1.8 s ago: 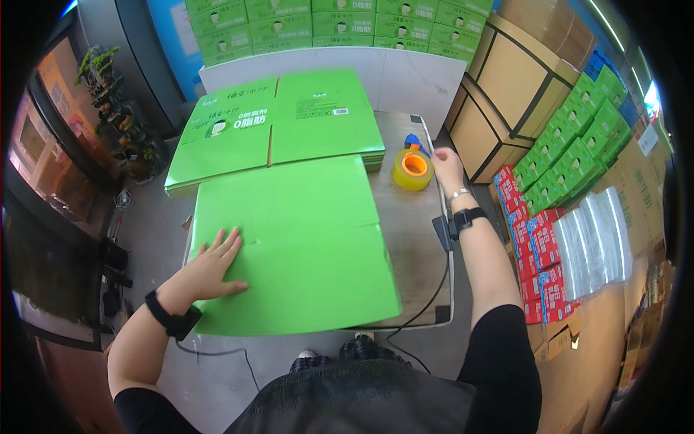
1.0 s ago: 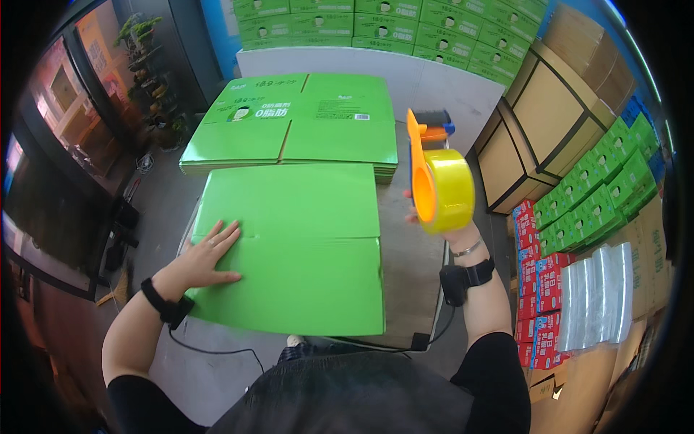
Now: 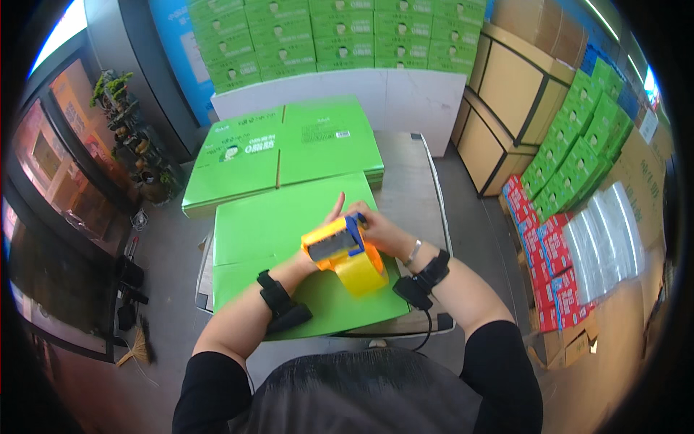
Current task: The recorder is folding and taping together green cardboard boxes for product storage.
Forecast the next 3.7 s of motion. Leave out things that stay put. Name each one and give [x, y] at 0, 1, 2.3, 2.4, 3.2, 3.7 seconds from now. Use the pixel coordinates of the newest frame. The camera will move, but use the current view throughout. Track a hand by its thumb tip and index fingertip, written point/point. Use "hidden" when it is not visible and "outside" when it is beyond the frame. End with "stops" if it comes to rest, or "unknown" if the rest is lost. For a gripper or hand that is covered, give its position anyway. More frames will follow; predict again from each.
blue and orange tape dispenser: [347, 253] [330, 199] [335, 225] [335, 226] [337, 217] [352, 212]
left hand: [353, 235]/[349, 197] [308, 212]/[292, 176] [330, 251]/[306, 197] [330, 253]/[304, 198] [317, 240]/[304, 200] [328, 232]/[364, 182]
right hand: [348, 237]/[338, 218] [380, 243]/[373, 237] [401, 214]/[398, 222] [402, 214]/[399, 223] [405, 213]/[402, 222] [412, 206]/[408, 215]

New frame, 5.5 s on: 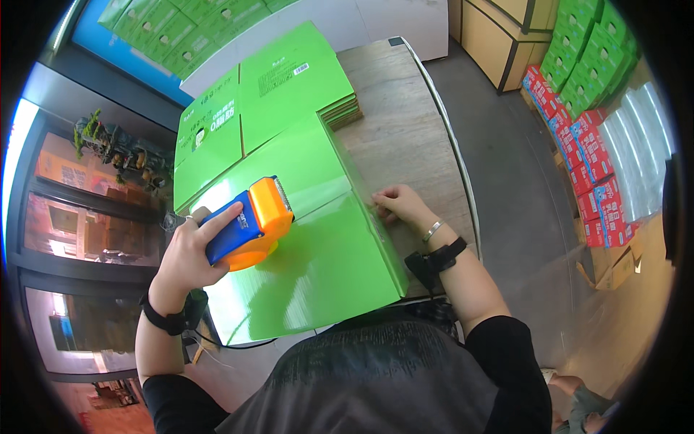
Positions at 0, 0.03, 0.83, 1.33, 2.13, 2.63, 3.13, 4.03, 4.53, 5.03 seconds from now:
green cardboard box: [304, 233] [304, 233] [299, 240] [278, 249] [264, 237] [265, 240] [259, 243] [201, 273] stops
blue and orange tape dispenser: [247, 225] [248, 225] [255, 221] [196, 253] [164, 266] [200, 259] [203, 251] [210, 254] [197, 244] [212, 254]
left hand: [221, 257]/[240, 204] [221, 256]/[240, 204] [235, 252]/[244, 200] [177, 280]/[181, 241] [155, 283]/[151, 259] [189, 277]/[190, 254] [181, 258]/[198, 245] [195, 269]/[202, 248] [205, 281]/[206, 263] [214, 269]/[197, 248]
right hand: [373, 196]/[376, 203] [372, 197]/[375, 204] [351, 225]/[338, 174] [362, 219]/[346, 168] [381, 209]/[358, 169] [387, 210]/[362, 171] [368, 218]/[359, 172] [212, 264]/[211, 256] [214, 264]/[213, 256] [211, 263]/[200, 260]

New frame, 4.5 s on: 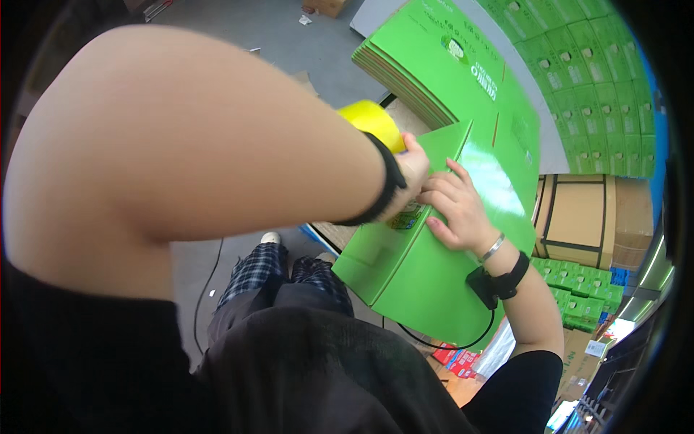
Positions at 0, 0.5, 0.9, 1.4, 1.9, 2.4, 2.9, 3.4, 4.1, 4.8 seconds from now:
green cardboard box: [439, 239] [442, 239] [456, 241] [474, 257] [475, 268] [486, 285] [508, 288] [530, 325] [496, 274] [504, 295]
blue and orange tape dispenser: [371, 126] [371, 160] [358, 189] stops
left hand: [349, 192]/[370, 170] [372, 191]/[387, 144] [379, 223]/[409, 201] [380, 232]/[406, 216] [438, 195]/[413, 173] [452, 215]/[430, 203] [403, 269]/[413, 254] [430, 359]/[440, 283] [429, 283]/[436, 239] [429, 288]/[432, 245]
right hand: [425, 219]/[423, 202] [429, 217]/[420, 195] [505, 258]/[514, 234] [476, 299]/[492, 272] [494, 298]/[506, 277] [505, 302]/[515, 284] [514, 324]/[506, 306] [511, 367]/[511, 333] [514, 322]/[532, 305] [503, 309]/[519, 284]

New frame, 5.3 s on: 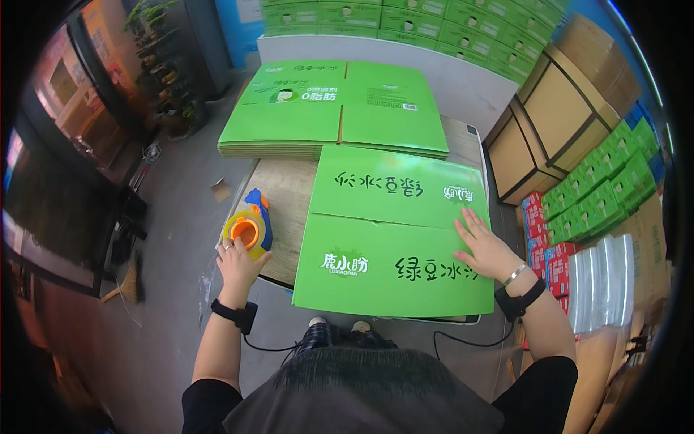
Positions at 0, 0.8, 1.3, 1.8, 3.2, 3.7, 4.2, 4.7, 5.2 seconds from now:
green cardboard box: [396, 231] [388, 230] [376, 229] stops
blue and orange tape dispenser: [248, 228] [292, 151] [423, 211] [426, 212] [429, 212] [363, 183] [381, 176] [437, 134] [558, 161]
left hand: [263, 254]/[239, 242] [254, 180]/[270, 167] [427, 185]/[415, 197] [432, 188]/[417, 200] [433, 190]/[417, 202] [371, 160]/[353, 172] [378, 166]/[362, 172] [468, 129]/[449, 108] [571, 134]/[552, 143]
right hand: [456, 254]/[459, 221] [451, 256]/[450, 219] [489, 220]/[472, 215] [489, 211]/[472, 218] [487, 219]/[476, 238] [550, 246]/[544, 257] [467, 255]/[468, 230] [462, 255]/[462, 237] [462, 255]/[461, 235]

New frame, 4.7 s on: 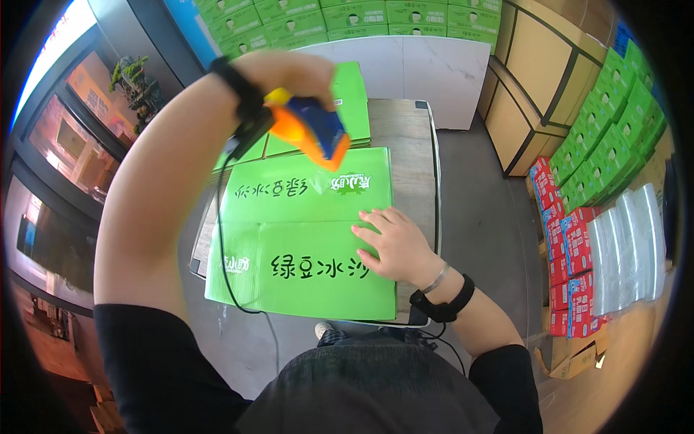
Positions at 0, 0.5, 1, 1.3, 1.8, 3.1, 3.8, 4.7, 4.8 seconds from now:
green cardboard box: [304, 230] [304, 230] [304, 230] [304, 230] [304, 230] [320, 237] [304, 233] [296, 227] [285, 228]
blue and orange tape dispenser: [306, 128] [440, 102] [325, 190] [335, 194] [347, 201] [339, 200] [204, 189] [201, 222] [213, 226]
left hand: [327, 111]/[305, 98] [393, 53]/[387, 81] [289, 171]/[298, 175] [303, 174]/[304, 177] [331, 175]/[319, 185] [325, 177]/[308, 185] [176, 164]/[181, 165] [196, 213]/[201, 216] [210, 218]/[215, 221]
right hand: [364, 250]/[359, 229] [362, 250]/[358, 228] [391, 242]/[386, 220] [448, 216]/[430, 219] [407, 230]/[401, 234] [373, 237]/[391, 188] [395, 234]/[400, 196] [426, 237]/[423, 198] [411, 235]/[410, 195]

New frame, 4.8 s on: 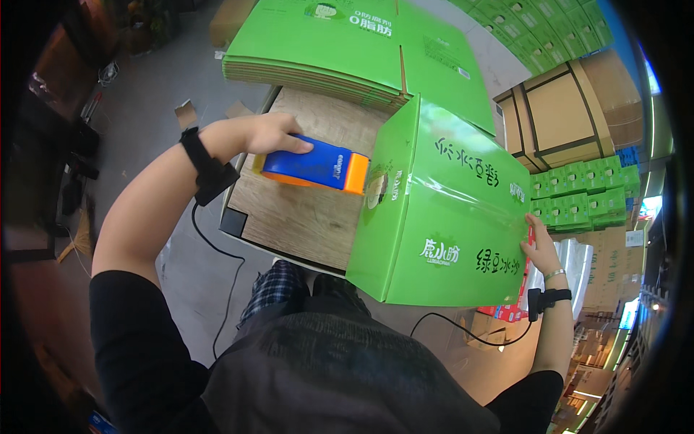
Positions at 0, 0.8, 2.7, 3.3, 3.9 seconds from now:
green cardboard box: [442, 206] [442, 204] [462, 219] [548, 204] [527, 212]
blue and orange tape dispenser: [312, 166] [328, 158] [344, 179] stops
left hand: [311, 150]/[292, 149] [345, 187]/[330, 169] [398, 223]/[392, 218] [515, 239]/[494, 229] [489, 184]/[456, 155]
right hand: [524, 243]/[529, 214] [405, 222]/[397, 192] [530, 268]/[527, 247] [554, 264]/[556, 246] [535, 267]/[528, 252]

